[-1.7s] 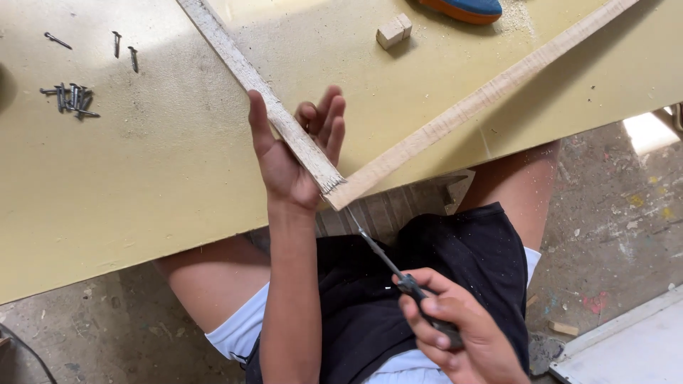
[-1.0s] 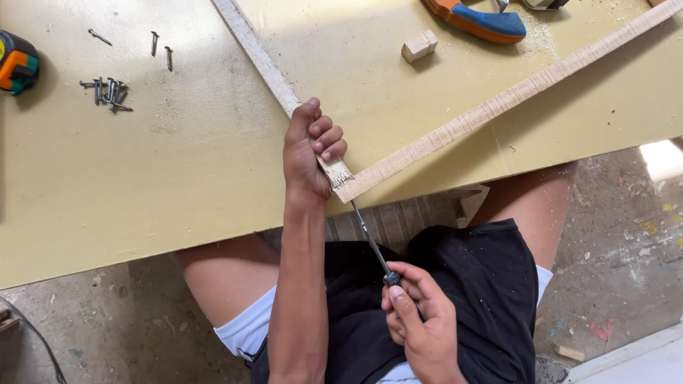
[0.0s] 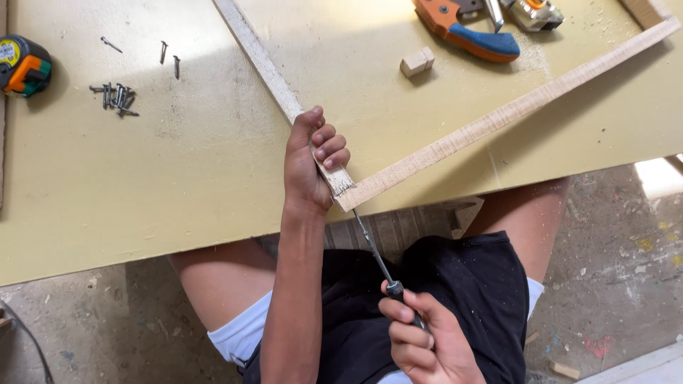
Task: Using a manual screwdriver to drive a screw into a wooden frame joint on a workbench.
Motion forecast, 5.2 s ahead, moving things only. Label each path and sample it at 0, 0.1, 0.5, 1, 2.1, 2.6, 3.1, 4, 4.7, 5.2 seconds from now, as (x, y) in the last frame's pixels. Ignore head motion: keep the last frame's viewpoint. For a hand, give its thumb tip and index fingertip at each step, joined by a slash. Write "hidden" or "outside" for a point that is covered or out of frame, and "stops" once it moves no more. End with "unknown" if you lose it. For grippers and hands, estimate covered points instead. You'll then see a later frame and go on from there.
black-handled screwdriver: (394, 288) (393, 291) (408, 284) (397, 291) (408, 290) (401, 292) (403, 289) (404, 285) (397, 285) (393, 284)
left hand: (319, 110)/(313, 128) (319, 109)/(314, 128) (323, 106)/(322, 121) (338, 119)/(322, 127) (346, 123)/(330, 135) (343, 127)/(330, 134) (344, 148)/(333, 130) (343, 155)/(350, 146) (345, 160)/(341, 164) (343, 163)/(339, 159)
right hand: (408, 299)/(391, 288) (401, 313)/(394, 293) (403, 298)/(407, 288) (401, 302)/(403, 289) (415, 301)/(415, 305) (401, 315)/(406, 304) (403, 314)/(406, 287) (405, 309)/(411, 291) (396, 313)/(411, 299) (415, 298)/(399, 318)

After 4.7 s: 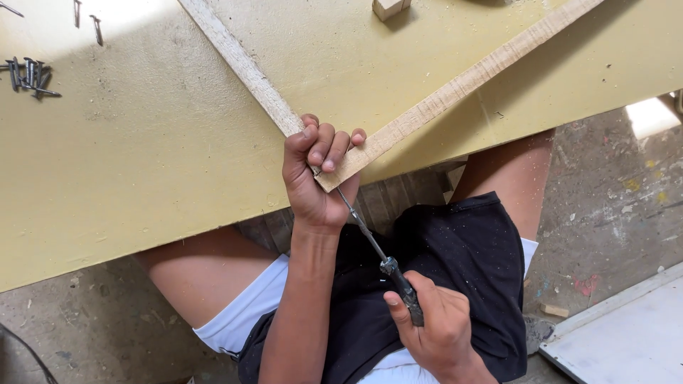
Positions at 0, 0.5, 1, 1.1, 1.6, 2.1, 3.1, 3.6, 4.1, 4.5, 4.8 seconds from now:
black-handled screwdriver: (388, 266) (384, 265) (385, 266) (380, 265) (380, 264) (380, 265) (395, 258) (403, 261) (397, 271) (369, 259) (366, 260)
wooden frame: (379, 144) (373, 140) (375, 144) (372, 143) (371, 143) (377, 143) (386, 134) (389, 133) (361, 124) (363, 128) (364, 130)
metal screw: (346, 202) (342, 198) (342, 200) (340, 198) (340, 199) (343, 199) (358, 192) (353, 191) (321, 182) (324, 185) (327, 186)
left hand: (313, 128)/(309, 133) (311, 132)/(306, 128) (312, 131)/(307, 128) (311, 133)/(306, 128) (306, 131)/(302, 129) (320, 134)/(314, 127) (335, 137)/(324, 129) (220, 75)/(294, 75) (176, 10)/(224, 33) (180, 19)/(231, 40) (181, 23)/(233, 44)
right hand: (389, 297)/(404, 279) (409, 277)/(393, 302) (384, 291)/(397, 275) (385, 287)/(387, 295) (381, 289)/(386, 291) (388, 272)/(389, 300) (408, 265)/(408, 290) (413, 291)/(401, 290) (398, 301)/(387, 289) (368, 288)/(361, 274) (364, 289)/(358, 272)

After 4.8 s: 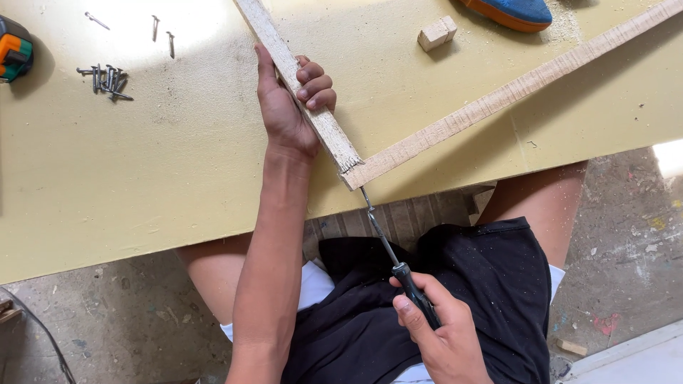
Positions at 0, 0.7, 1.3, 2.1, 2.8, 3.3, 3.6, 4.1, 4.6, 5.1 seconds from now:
black-handled screwdriver: (400, 271) (399, 271) (405, 274) (405, 272) (415, 278) (423, 288) (430, 282) (427, 291) (438, 288) (450, 290)
wooden frame: (406, 149) (405, 149) (411, 152) (409, 151) (414, 151) (426, 161) (425, 157) (428, 167) (434, 163) (438, 164)
metal screw: (367, 198) (365, 198) (370, 202) (369, 201) (375, 206) (385, 213) (384, 209) (390, 218) (393, 216) (399, 219)
left hand: (256, 46)/(296, 66) (256, 47)/(297, 67) (259, 50)/(305, 72) (259, 52)/(301, 71) (268, 63)/(307, 71) (274, 69)/(316, 79) (271, 60)/(315, 73) (278, 71)/(321, 86) stops
right hand: (398, 298)/(391, 282) (396, 298)/(388, 283) (399, 293)/(405, 278) (403, 304)/(410, 288) (419, 325)/(432, 287) (438, 317)/(432, 307) (460, 297)/(435, 314) (430, 318)/(440, 302) (460, 306)/(446, 317) (456, 322)/(472, 303)

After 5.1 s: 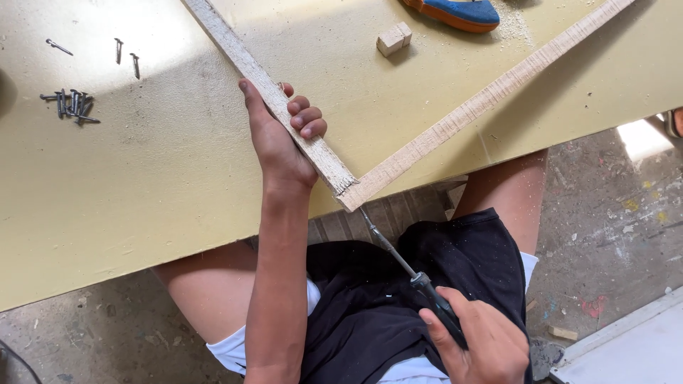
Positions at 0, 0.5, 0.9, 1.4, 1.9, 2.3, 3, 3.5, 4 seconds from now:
black-handled screwdriver: (419, 281) (415, 289) (430, 284) (421, 292) (421, 286) (422, 285) (423, 290) (417, 283) (414, 294)
metal screw: (366, 217) (373, 219) (381, 218) (381, 222) (376, 218) (375, 223) (377, 225) (370, 221) (377, 226)
left hand: (241, 82)/(285, 93) (243, 85)/(288, 96) (250, 87)/(294, 98) (252, 90)/(296, 100) (248, 86)/(293, 96) (248, 90)/(291, 101) (248, 93)/(291, 104) (245, 92)/(286, 102) (250, 94)/(293, 106)
right hand: (426, 311)/(441, 292) (435, 307)/(424, 332) (447, 317)/(439, 318) (440, 308)/(431, 315) (442, 290)/(440, 327) (436, 321)/(436, 305) (429, 315)/(438, 305) (439, 305)/(427, 318) (422, 324)/(426, 311)

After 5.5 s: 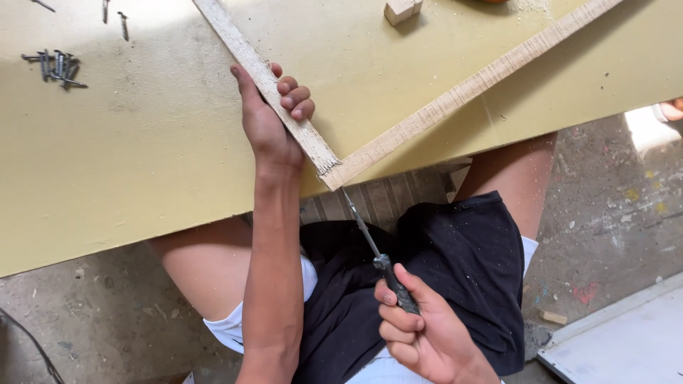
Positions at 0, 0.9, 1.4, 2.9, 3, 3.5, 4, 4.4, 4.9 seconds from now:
black-handled screwdriver: (382, 262) (378, 255) (380, 255) (370, 253) (370, 251) (369, 248) (364, 248) (368, 241) (373, 245)
wooden frame: (384, 143) (377, 140) (378, 144) (373, 139) (371, 139) (375, 140) (369, 135) stops
metal screw: (347, 197) (340, 191) (339, 196) (333, 192) stops
right hand: (396, 269)/(391, 300) (397, 267)/(393, 293) (377, 274)/(388, 266) (381, 238)/(384, 282) (376, 239)/(377, 280) (361, 256)/(378, 277) (368, 225)/(373, 270) (354, 251)/(371, 241) (372, 227)/(384, 266)

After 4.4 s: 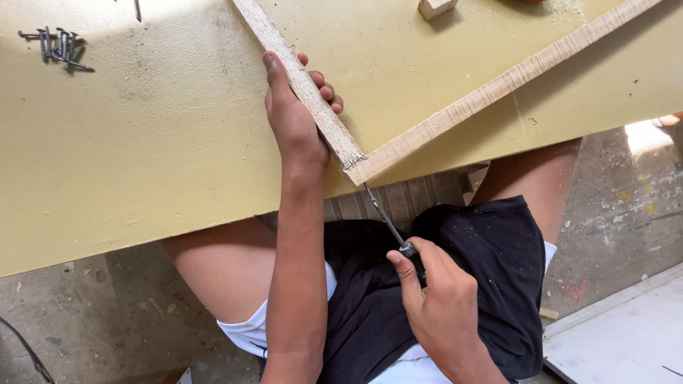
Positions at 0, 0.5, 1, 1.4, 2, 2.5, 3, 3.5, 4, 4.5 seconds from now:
black-handled screwdriver: (406, 249) (411, 253) (394, 245) (399, 245) (393, 244) stops
wooden frame: (409, 140) (410, 140) (401, 134) (408, 132) (408, 132) (403, 124) stops
metal screw: (369, 192) (371, 191) (360, 184) (364, 185) (365, 183) (358, 175) stops
left hand: (265, 57)/(303, 60) (267, 54)/(305, 60) (285, 58)/(301, 66) (298, 65)/(310, 72) (299, 64)/(313, 73) (301, 63)/(308, 68) (302, 65)/(311, 77) (296, 62)/(307, 68) (299, 64)/(307, 70) (300, 67)/(308, 73)
right hand: (392, 259)/(407, 248) (408, 233)/(424, 275) (389, 259)/(389, 247) (393, 256)/(403, 268) (391, 247)/(403, 280) (392, 231)/(393, 270) (383, 253)/(391, 258) (396, 224)/(403, 267) (385, 251)/(387, 235) (383, 249)/(386, 260)

